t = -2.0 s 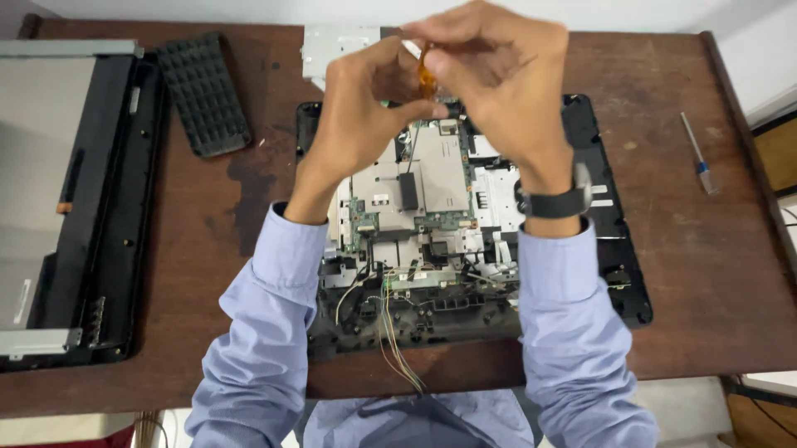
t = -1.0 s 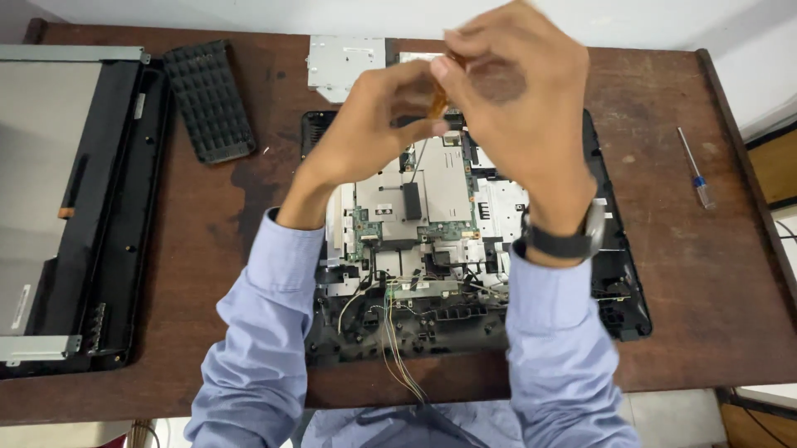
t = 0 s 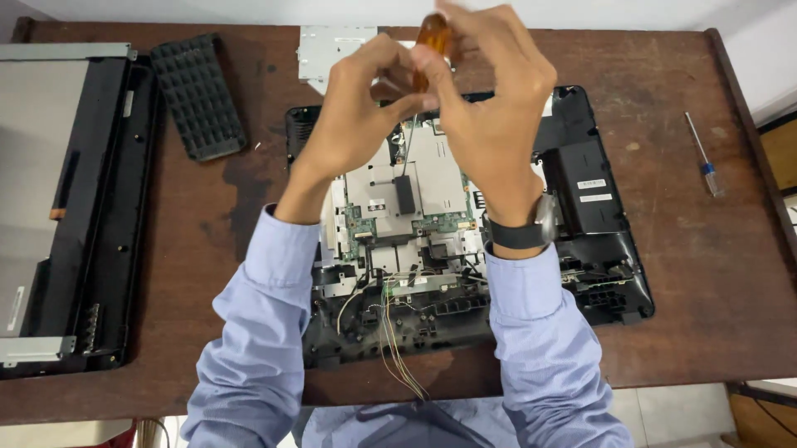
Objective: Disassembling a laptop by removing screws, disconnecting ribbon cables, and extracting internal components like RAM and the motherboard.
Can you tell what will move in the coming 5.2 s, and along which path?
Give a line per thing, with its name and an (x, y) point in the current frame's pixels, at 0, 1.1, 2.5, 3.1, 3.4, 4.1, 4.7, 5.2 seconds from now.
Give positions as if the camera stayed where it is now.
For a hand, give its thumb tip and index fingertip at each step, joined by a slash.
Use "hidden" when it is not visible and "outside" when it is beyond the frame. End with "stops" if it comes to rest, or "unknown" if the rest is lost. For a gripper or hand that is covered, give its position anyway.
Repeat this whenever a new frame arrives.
orange-handled screwdriver: (421, 85) (414, 78) (426, 93) (427, 85) (427, 94) (426, 98) (433, 97) (445, 96)
left hand: (438, 97)/(416, 83) (430, 93)/(420, 39) (423, 91)/(433, 50) (434, 92)/(434, 41) (449, 101)/(436, 69) (449, 106)/(426, 58) (408, 222)/(394, 176) (407, 214)/(392, 173)
right hand: (418, 43)/(436, 10) (405, 60)/(412, 17) (415, 61)/(430, 26) (440, 46)/(436, 22) (434, 49)/(447, 28) (423, 60)/(430, 26) (424, 55)/(446, 20) (455, 46)/(468, 21)

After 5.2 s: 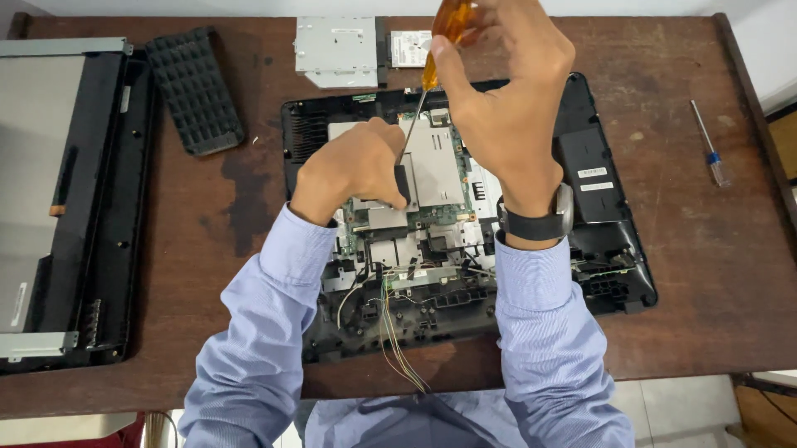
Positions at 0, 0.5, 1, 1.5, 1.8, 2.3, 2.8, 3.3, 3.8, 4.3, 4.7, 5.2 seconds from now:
orange-handled screwdriver: (430, 82) (725, 5) (674, 186) (667, 191) (671, 187) (644, 191) (616, 158) (625, 138) stops
metal shield plate with black pad: (408, 173) (403, 119) (470, 23) (499, 31) (496, 45) (474, 20) stops
open black computer chassis with motherboard: (457, 214) (457, 214) (457, 214) (457, 214) (457, 214) (457, 214) (450, 192) (449, 198) (447, 205) stops
left hand: (403, 206)/(387, 165) (394, 162)/(383, 122) (469, 66)/(458, 26) (498, 62)/(491, 30) (495, 72)/(487, 46) (457, 103)/(453, 69) (305, 204)/(276, 165) (302, 205)/(264, 156) (402, 150)/(407, 145) (404, 136)/(412, 133) (410, 149)/(412, 148) (413, 151)/(419, 145)
right hand: (440, 32)/(453, 6) (781, 29)/outside (677, 202)/(699, 223) (661, 218)/(682, 230) (666, 212)/(687, 224) (639, 215)/(658, 204) (624, 172)/(623, 164) (626, 209)/(638, 180) (469, 138)/(466, 131) (460, 141)/(462, 143) (446, 149)/(451, 148) (442, 148)/(450, 149)

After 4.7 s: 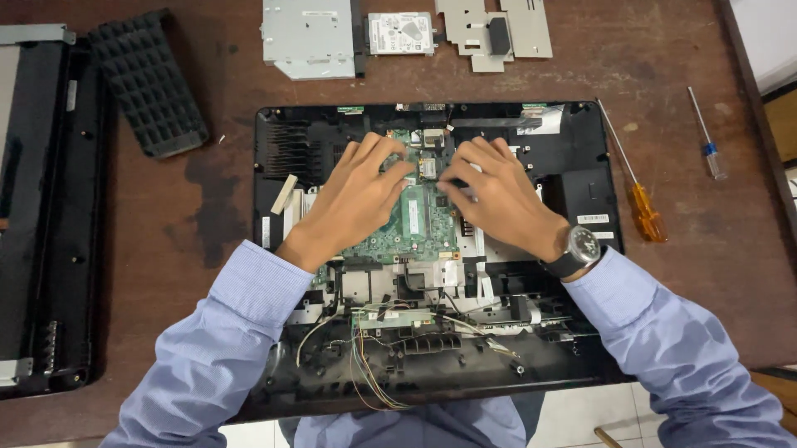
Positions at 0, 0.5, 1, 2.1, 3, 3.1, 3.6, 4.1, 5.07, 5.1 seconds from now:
left hand: (402, 181)/(405, 179) (406, 183)/(413, 176) (403, 185)/(414, 181) (404, 150)/(417, 150) (408, 148)/(417, 156) (407, 149)/(417, 155) (402, 148)/(412, 156) stops
right hand: (442, 183)/(447, 184) (438, 181)/(445, 185) (435, 176)/(440, 182) (435, 187)/(439, 180) (437, 186)/(430, 170) stops

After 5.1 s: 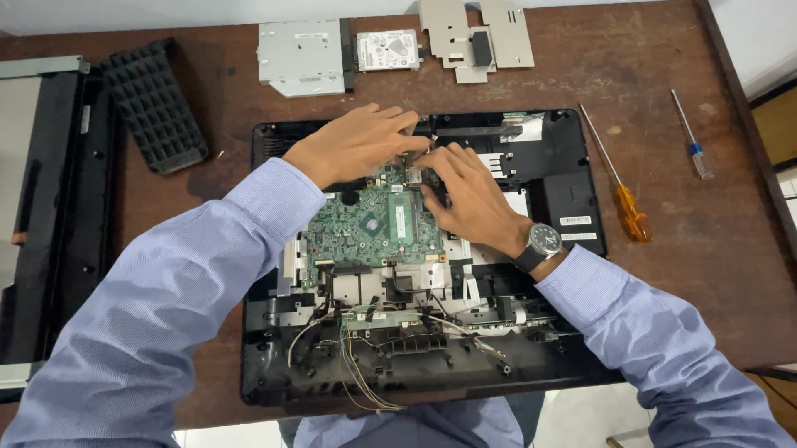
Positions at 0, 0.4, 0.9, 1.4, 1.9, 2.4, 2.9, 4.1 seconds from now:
orange-handled screwdriver: (623, 192) (623, 192) (623, 192) (623, 192) (637, 181) (520, 107) (431, 104) (409, 97)
left hand: (389, 151)/(407, 152) (401, 157)/(400, 157) (411, 155)/(398, 157) (405, 144)/(404, 142) (403, 181)/(409, 167) (405, 184)/(402, 179) (401, 178)/(406, 167) (399, 180)/(401, 176)
right hand: (424, 184)/(414, 169) (423, 182)/(422, 189) (424, 182)/(419, 185) (461, 181)/(456, 169) (647, 196)/(653, 182) (575, 60)/(605, 27) (468, 68)/(492, 25) (428, 32)/(458, 29)

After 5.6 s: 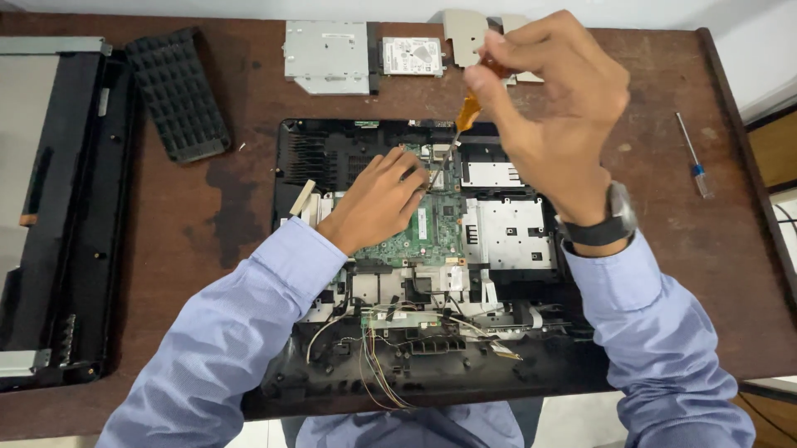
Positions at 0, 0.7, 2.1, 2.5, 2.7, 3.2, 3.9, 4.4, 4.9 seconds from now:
right hand: (466, 69)/(485, 53) (477, 61)/(494, 44) (493, 60)/(494, 47) (492, 69)/(486, 50) (495, 48)/(492, 33) (474, 60)/(489, 50) (481, 61)/(485, 37) (488, 68)/(476, 45) (485, 49)/(497, 38)

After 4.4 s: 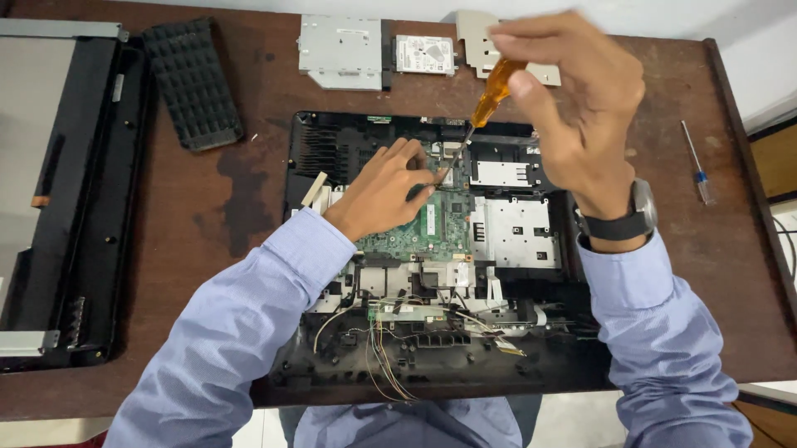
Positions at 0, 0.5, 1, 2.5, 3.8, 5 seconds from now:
orange-handled screwdriver: (483, 112) (489, 114) (491, 112) (488, 108) (480, 112) (535, 108)
right hand: (510, 69)/(498, 47) (506, 51)/(518, 40) (522, 52)/(521, 32) (505, 60)/(500, 40) (503, 70)/(509, 47) (552, 71)/(585, 43)

